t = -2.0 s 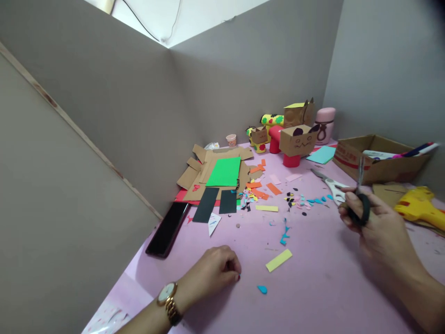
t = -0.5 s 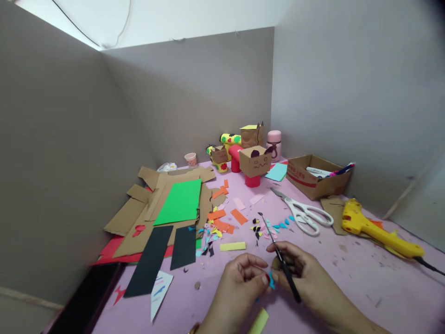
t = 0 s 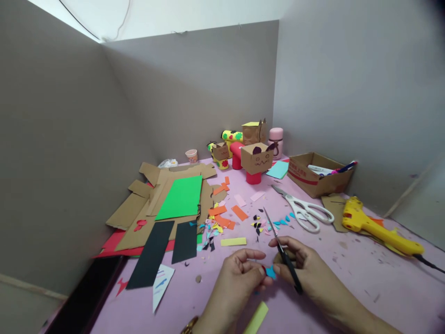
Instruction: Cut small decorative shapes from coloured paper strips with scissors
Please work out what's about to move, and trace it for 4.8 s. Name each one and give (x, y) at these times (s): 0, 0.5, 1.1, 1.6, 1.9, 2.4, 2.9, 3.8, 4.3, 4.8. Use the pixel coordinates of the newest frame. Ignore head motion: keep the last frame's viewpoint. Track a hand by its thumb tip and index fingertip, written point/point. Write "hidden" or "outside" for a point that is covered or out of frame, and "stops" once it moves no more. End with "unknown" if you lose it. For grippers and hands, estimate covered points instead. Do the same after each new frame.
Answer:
black-handled scissors: (282, 251) (282, 251) (281, 250) (281, 255) (281, 250) (286, 250) (283, 253) (289, 253) (289, 254) (283, 261)
small blue paper teardrop: (270, 273) (271, 272) (266, 266) (269, 271) (272, 268) (265, 263) (270, 265) (268, 265) (274, 273) (270, 279)
left hand: (267, 269)/(263, 257) (271, 272)/(261, 259) (266, 263)/(257, 257) (268, 263)/(262, 257) (273, 271)/(272, 264) (268, 265)/(261, 271) (264, 260)/(266, 269) (273, 270)/(266, 267) (270, 265)/(272, 264) (261, 258)/(261, 269)
right hand: (269, 266)/(269, 245) (268, 259)/(270, 242) (267, 265)/(269, 246) (266, 275)/(267, 253) (275, 267)/(270, 251) (270, 268)/(270, 246) (268, 271)/(270, 250) (270, 267)/(272, 245) (269, 272)/(271, 248) (269, 278)/(267, 256)

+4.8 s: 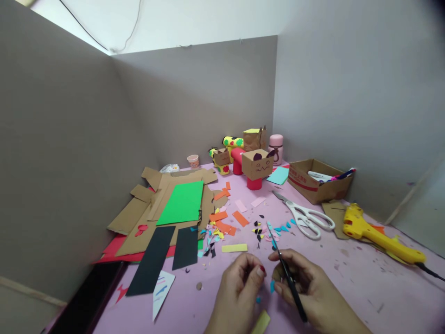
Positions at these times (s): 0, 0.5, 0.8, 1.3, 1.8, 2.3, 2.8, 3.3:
black-handled scissors: (285, 268) (278, 273) (281, 266) (284, 264) (308, 239) (325, 224) (319, 232) (309, 239)
small blue paper teardrop: (272, 287) (271, 287) (271, 287) (273, 283) (249, 251) hidden hidden hidden
blue paper offcuts: (259, 300) (259, 300) (259, 300) (259, 300) (259, 300) (259, 300) (271, 287) (148, 287)
left hand: (262, 265)/(263, 276) (269, 281)/(275, 293) (259, 272)/(263, 286) (274, 283)/(274, 270) (249, 255)/(253, 248) (268, 217)/(274, 210) (259, 290)/(263, 295) (154, 265)/(162, 258)
right hand: (270, 285)/(269, 262) (272, 294)/(264, 274) (268, 286)/(266, 263) (270, 283)/(272, 259) (285, 245)/(293, 230) (303, 223)/(309, 215) (299, 233)/(303, 222) (290, 245)/(295, 229)

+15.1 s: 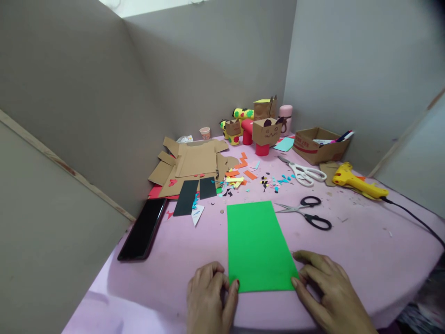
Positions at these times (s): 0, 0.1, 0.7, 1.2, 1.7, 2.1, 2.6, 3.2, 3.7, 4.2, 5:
green paper sheet: (257, 243) (257, 243) (256, 241) (251, 243) (251, 244) (253, 252) (254, 252) (254, 250) (254, 250) (253, 251) (251, 243)
left hand: (232, 282)/(229, 287) (232, 280)/(227, 270) (264, 328)/(259, 289) (230, 303)/(238, 286) (236, 291)/(239, 298) (235, 306)/(242, 306) (239, 303)/(244, 307) (234, 294)/(236, 303) (233, 293)/(233, 302) (233, 305)/(232, 303) (228, 284)/(229, 260)
right hand: (295, 281)/(298, 289) (295, 281)/(298, 288) (273, 310)/(254, 296) (303, 293)/(291, 275) (288, 286)/(284, 293) (300, 301)/(289, 299) (292, 303)/(288, 311) (291, 293)/(296, 305) (289, 291)/(297, 306) (297, 303)/(294, 304) (293, 283)/(289, 266)

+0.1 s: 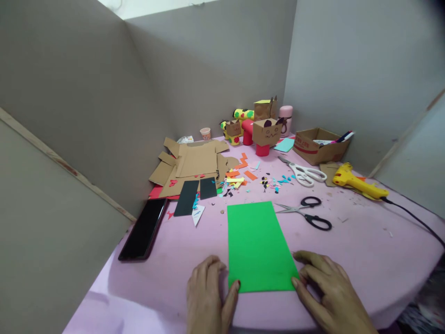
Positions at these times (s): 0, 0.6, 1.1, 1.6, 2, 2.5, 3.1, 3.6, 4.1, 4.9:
green paper sheet: (257, 243) (257, 241) (251, 243) (251, 244) (253, 252) (254, 252) (255, 250) (255, 250) (254, 251) (251, 243)
left hand: (233, 280)/(228, 270) (265, 328)/(260, 289) (231, 302)/(238, 286) (236, 291)/(240, 298) (236, 306)/(243, 306) (240, 302)/(244, 307) (235, 293)/(236, 302) (234, 293)/(234, 301) (234, 304)/(233, 303) (229, 284)/(230, 259)
right hand: (296, 281)/(299, 288) (274, 310)/(255, 296) (304, 293)/(291, 275) (289, 286)/(285, 292) (300, 301)/(289, 299) (292, 303)/(288, 311) (291, 293)/(297, 305) (290, 291)/(298, 306) (297, 303)/(295, 304) (294, 283)/(289, 266)

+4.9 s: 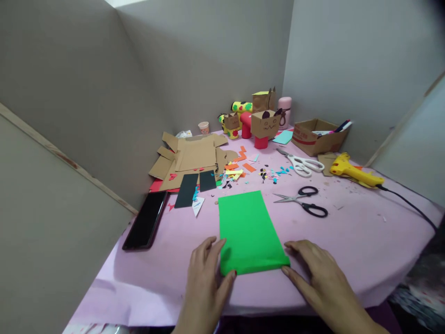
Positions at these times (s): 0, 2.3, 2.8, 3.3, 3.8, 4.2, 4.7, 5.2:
black-handled scissors: (298, 200) (297, 200) (325, 258) (315, 258) (312, 260) (335, 267) (335, 267) (342, 264)
green paper sheet: (249, 231) hidden (247, 229) (246, 228) (246, 229) (259, 232) (264, 226) (272, 224)
right hand: (289, 266)/(285, 251) (296, 205)/(298, 206) (334, 271)/(323, 264) (329, 272)/(305, 262) (326, 272)/(302, 266) (359, 288)/(325, 270) (361, 286)/(323, 267) (372, 284)/(332, 264)

